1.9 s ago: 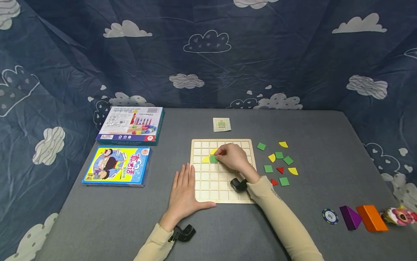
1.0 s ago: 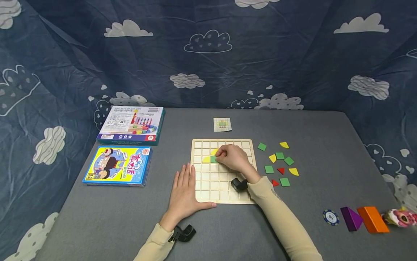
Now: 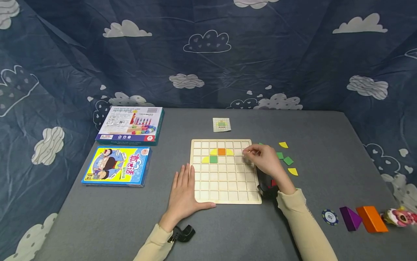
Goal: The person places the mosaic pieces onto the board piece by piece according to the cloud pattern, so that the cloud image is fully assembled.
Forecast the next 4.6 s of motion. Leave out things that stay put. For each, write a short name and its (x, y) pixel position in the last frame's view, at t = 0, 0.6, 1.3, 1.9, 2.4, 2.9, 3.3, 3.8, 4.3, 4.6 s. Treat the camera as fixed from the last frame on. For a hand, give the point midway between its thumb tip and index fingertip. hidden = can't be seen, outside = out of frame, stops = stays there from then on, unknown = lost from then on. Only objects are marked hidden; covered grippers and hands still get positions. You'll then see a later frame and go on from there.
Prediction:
green square tile: (268, 169) (268, 169) (268, 170) (268, 170) (268, 170) (260, 164) (240, 162) (226, 160) (223, 160) (222, 159)
right hand: (249, 152) (273, 161) (273, 168) (272, 169) (272, 169) (264, 164) (247, 162) (232, 158) (230, 157) (229, 158)

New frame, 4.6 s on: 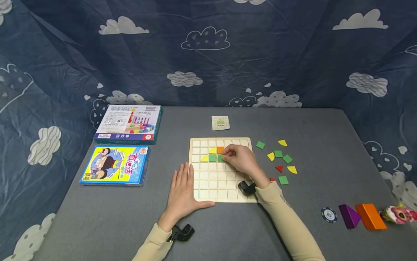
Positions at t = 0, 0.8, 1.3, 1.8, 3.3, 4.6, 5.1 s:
green square tile: (261, 145) (261, 145) (261, 145) (261, 145) (261, 145) (258, 148) (242, 154)
right hand: (228, 156) (228, 155) (230, 157) (238, 155) (265, 142) (264, 148) (248, 154)

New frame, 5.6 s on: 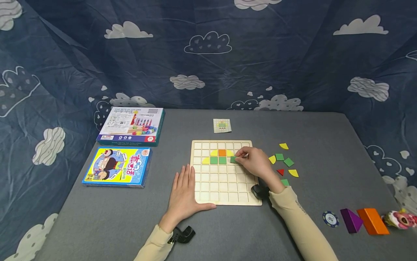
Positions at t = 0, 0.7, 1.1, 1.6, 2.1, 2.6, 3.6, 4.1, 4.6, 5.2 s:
right hand: (242, 158) (238, 158) (238, 158) (238, 157) (238, 158) (243, 158) (278, 157) (277, 159) (274, 159) (273, 160)

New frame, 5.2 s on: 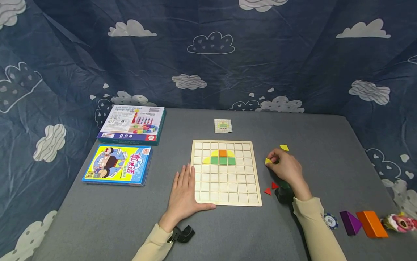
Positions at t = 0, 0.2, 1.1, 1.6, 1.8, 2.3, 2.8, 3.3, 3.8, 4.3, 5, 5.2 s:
yellow quarter-circle tile: (268, 162) (265, 160) (241, 160) stops
right hand: (273, 161) (269, 159) (247, 160) (246, 159) (246, 160) (246, 159) (247, 161) (248, 161) (249, 162) (265, 150) (288, 144) (289, 146)

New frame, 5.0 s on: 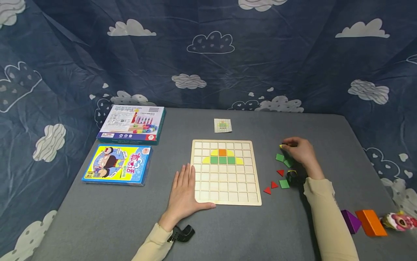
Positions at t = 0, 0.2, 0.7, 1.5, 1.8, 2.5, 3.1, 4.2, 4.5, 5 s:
yellow quarter-circle tile: (282, 146) (283, 147) (286, 148) (269, 149) (248, 155) (213, 164) (207, 167) stops
right hand: (288, 143) (289, 146) (291, 149) (275, 150) (254, 155) (221, 163) (214, 165) stops

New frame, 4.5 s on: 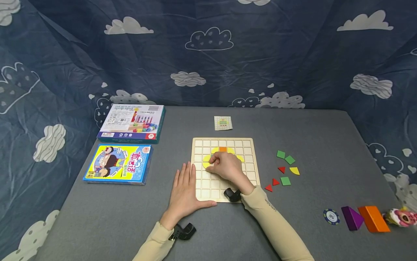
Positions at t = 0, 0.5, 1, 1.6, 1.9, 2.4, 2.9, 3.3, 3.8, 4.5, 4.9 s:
green square tile: (281, 154) (281, 154) (281, 154) (281, 154) (281, 154) (281, 154) (281, 154) (280, 155) (278, 156) (272, 156) (256, 158)
right hand: (215, 166) (215, 166) (215, 165) (232, 161) (254, 156) (282, 152) (287, 156) (287, 156) (284, 156) (277, 157) (264, 159)

